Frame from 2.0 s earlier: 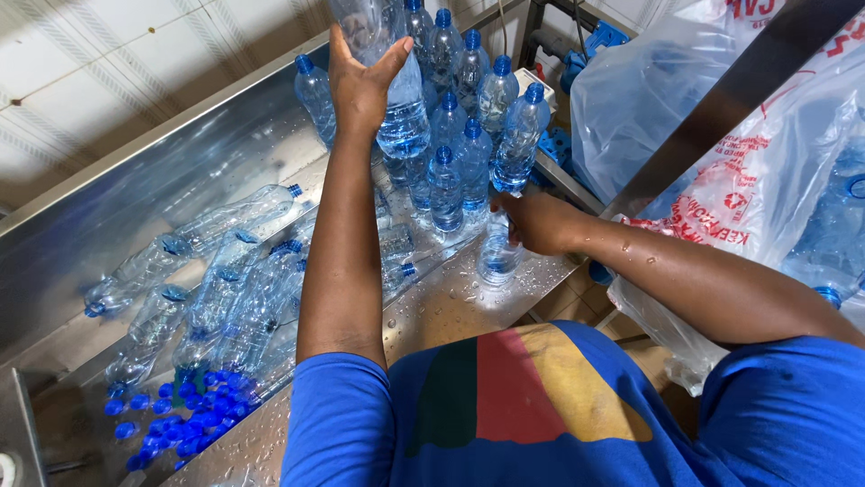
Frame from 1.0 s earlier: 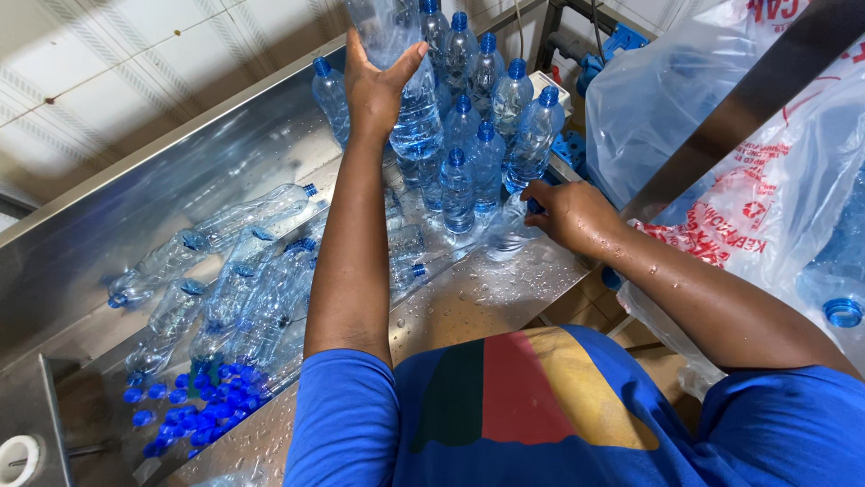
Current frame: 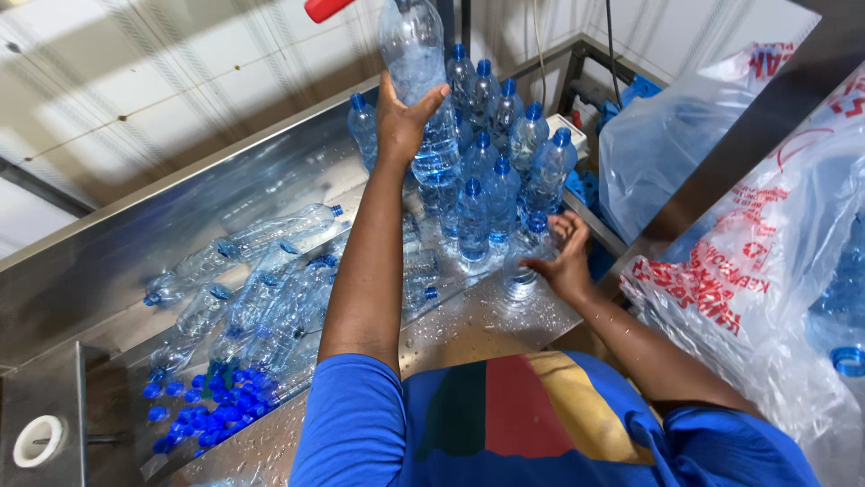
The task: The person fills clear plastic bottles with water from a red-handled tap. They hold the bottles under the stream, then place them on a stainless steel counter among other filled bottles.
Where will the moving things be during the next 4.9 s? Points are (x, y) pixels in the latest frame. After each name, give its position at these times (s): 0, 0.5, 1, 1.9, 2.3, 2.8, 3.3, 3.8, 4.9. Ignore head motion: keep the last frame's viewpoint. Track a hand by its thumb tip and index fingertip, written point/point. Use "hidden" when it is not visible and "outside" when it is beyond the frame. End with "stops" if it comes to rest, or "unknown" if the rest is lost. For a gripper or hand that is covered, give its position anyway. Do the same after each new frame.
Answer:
clear plastic bottle: (422, 92) (415, 89) (413, 90) (413, 92) (416, 92) (416, 88) (357, 127) (347, 155) (341, 153)
clear plastic bottle: (527, 257) (533, 165) (470, 66) (475, 65) (477, 63) (481, 69) (422, 77) (424, 72) (421, 103)
clear plastic bottle: hidden hidden hidden (398, 236) (398, 236) (398, 236) (398, 236) (398, 236) (353, 190)
left hand: (458, 76)/(389, 56) (465, 77)/(402, 53) (466, 75)/(406, 56) (464, 83)/(401, 62) (466, 84)/(410, 66) (462, 79)/(401, 56) (388, 120)/(343, 105) (324, 139)/(323, 131) (378, 206)/(332, 167)
right hand: (516, 264)/(567, 212) (495, 211)/(538, 167) (453, 103)/(487, 43) (454, 141)/(490, 54) (457, 140)/(493, 52) (481, 118)/(504, 30) (414, 139)/(445, 60) (412, 147)/(428, 96) (400, 146)/(435, 80)

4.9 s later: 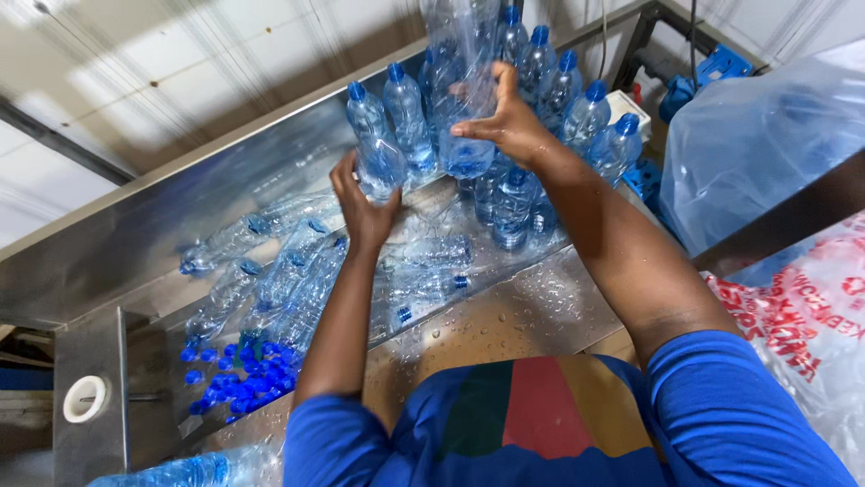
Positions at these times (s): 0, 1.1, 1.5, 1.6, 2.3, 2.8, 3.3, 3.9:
clear plastic bottle: (464, 81) (455, 73) (464, 84) (466, 92) (469, 97) (464, 88) (465, 70) (461, 63)
clear plastic bottle: (383, 173) (514, 115) (524, 204) (512, 232) (502, 295) (502, 295) (499, 247) (528, 59)
left hand: (409, 190)/(362, 147) (489, 54)/(384, 1) (514, 47)/(414, 16) (514, 48)/(435, 16) (510, 37)/outside (510, 42)/(407, 17) stops
right hand: (436, 131)/(481, 53) (529, 124)/(471, 92) (510, 235)/(511, 187) (504, 277)/(507, 217) (556, 289)/(581, 246) (527, 264)/(526, 232) (500, 301)/(492, 247) (499, 136)/(557, 58)

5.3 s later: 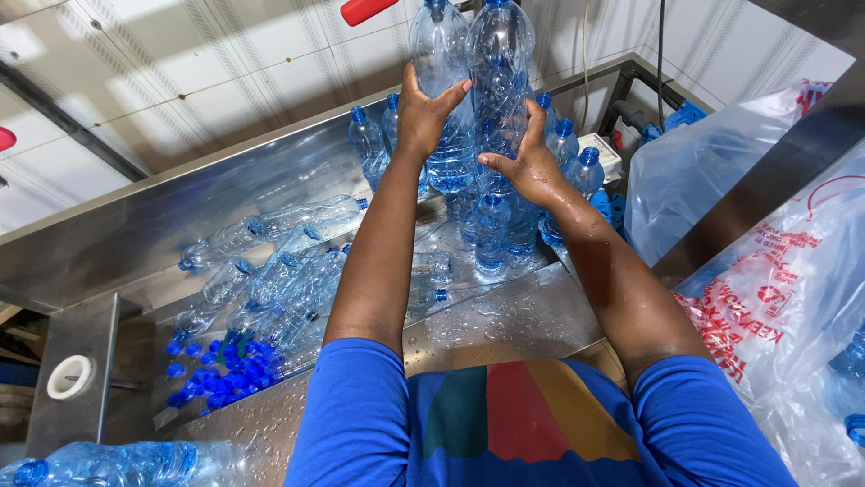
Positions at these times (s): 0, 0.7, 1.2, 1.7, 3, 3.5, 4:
clear plastic bottle: (443, 95) (443, 93) (442, 94) (443, 93) (445, 90) (422, 123) (413, 195)
clear plastic bottle: (500, 92) (499, 94) (500, 95) (500, 94) (513, 80) (488, 76) (445, 96)
left hand: (482, 71)/(408, 50) (483, 73)/(413, 45) (483, 72)/(425, 40) (483, 73)/(416, 44) (484, 75)/(437, 44) (457, 126)/(404, 93) (436, 174)/(399, 161)
right hand: (472, 158)/(521, 93) (470, 159)/(522, 94) (470, 159)/(521, 94) (470, 161)/(522, 97) (502, 145)/(549, 74) (490, 143)/(528, 67) (424, 155)/(455, 97)

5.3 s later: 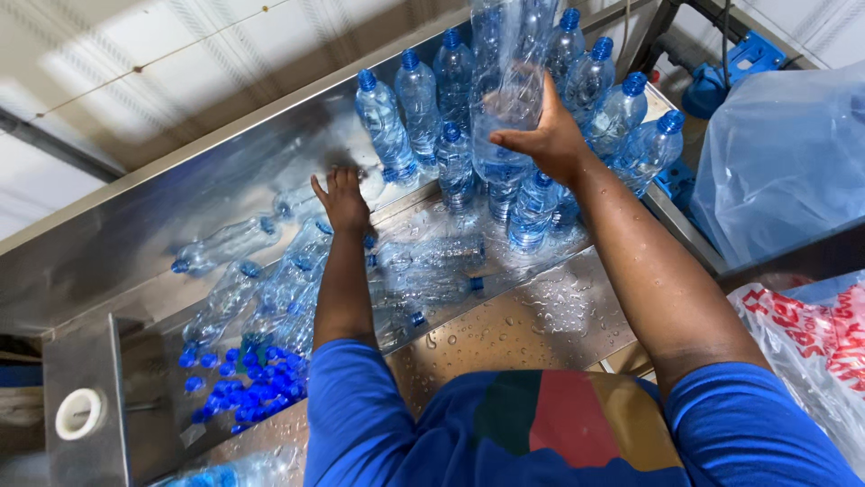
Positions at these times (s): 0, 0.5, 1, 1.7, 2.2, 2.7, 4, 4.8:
clear plastic bottle: (507, 84) (503, 91) (501, 46) (508, 57) (505, 51) (502, 53) stops
clear plastic bottle: (318, 198) (422, 185) (599, 139) (665, 78) (669, 41) (658, 42) (666, 61) (657, 62)
left hand: (360, 206)/(355, 155) (409, 138)/(354, 65) (541, 18)/outside (574, 24)/outside (571, 23)/outside (565, 23)/outside (565, 22)/(443, 2) (562, 22)/(439, 4)
right hand: (479, 135)/(535, 58) (482, 137)/(532, 46) (546, 145)/(511, 120) (574, 82)/(592, 11) (562, 97)/(610, 4) (537, 130)/(600, 20) stops

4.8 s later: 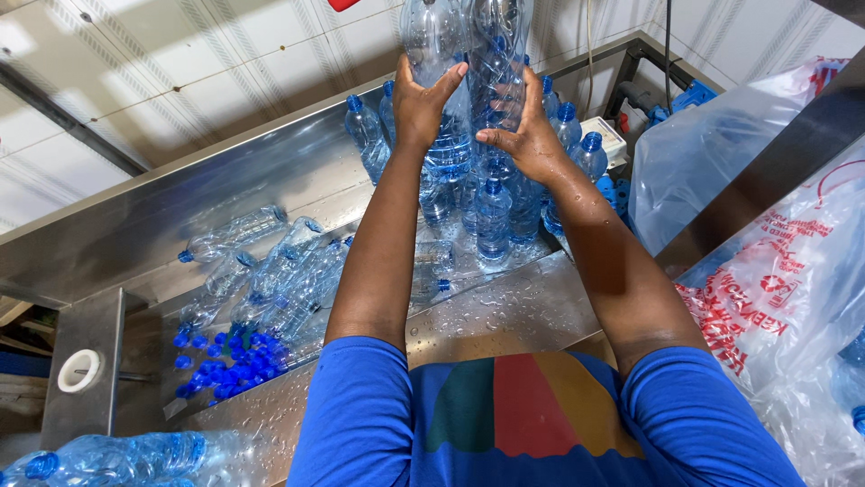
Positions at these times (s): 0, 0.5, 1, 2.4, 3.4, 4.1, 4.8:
clear plastic bottle: (439, 78) (440, 79) (439, 80) (439, 81) (443, 69) (383, 138) (398, 173)
clear plastic bottle: (499, 68) (497, 70) (497, 69) (496, 71) (511, 53) (470, 69) (456, 105)
left hand: (475, 52)/(400, 41) (476, 52)/(400, 41) (473, 54)/(405, 37) (476, 54)/(423, 30) (477, 54)/(437, 39) (413, 138)/(374, 128) (425, 168)/(386, 153)
right hand: (466, 134)/(514, 54) (465, 134)/(514, 51) (464, 133)/(512, 51) (464, 135)/(515, 51) (489, 120)/(538, 44) (460, 138)/(499, 68) (426, 146)/(486, 90)

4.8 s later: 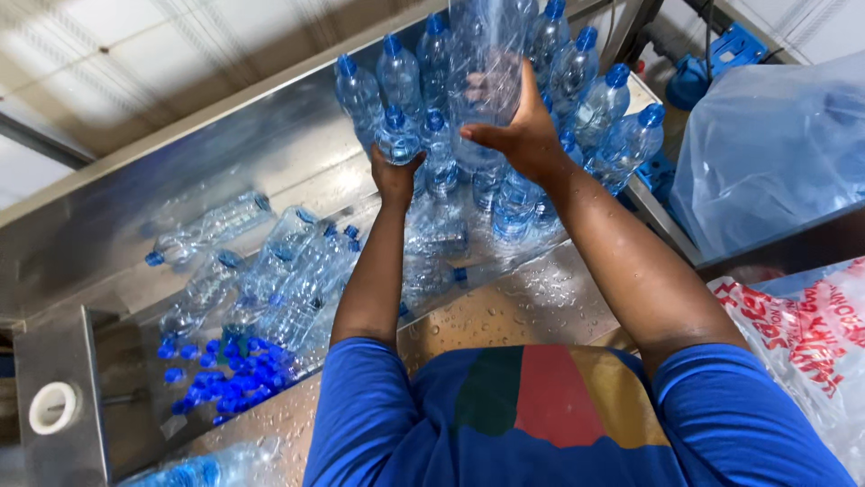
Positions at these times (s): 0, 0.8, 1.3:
clear plastic bottle: (400, 152) (411, 191) (411, 191)
clear plastic bottle: (487, 74) (484, 51) (486, 54)
left hand: (433, 144)/(382, 124) (400, 95)/(312, 54) outside
right hand: (454, 133)/(520, 50) (458, 134)/(512, 48) (442, 119)/(499, 26)

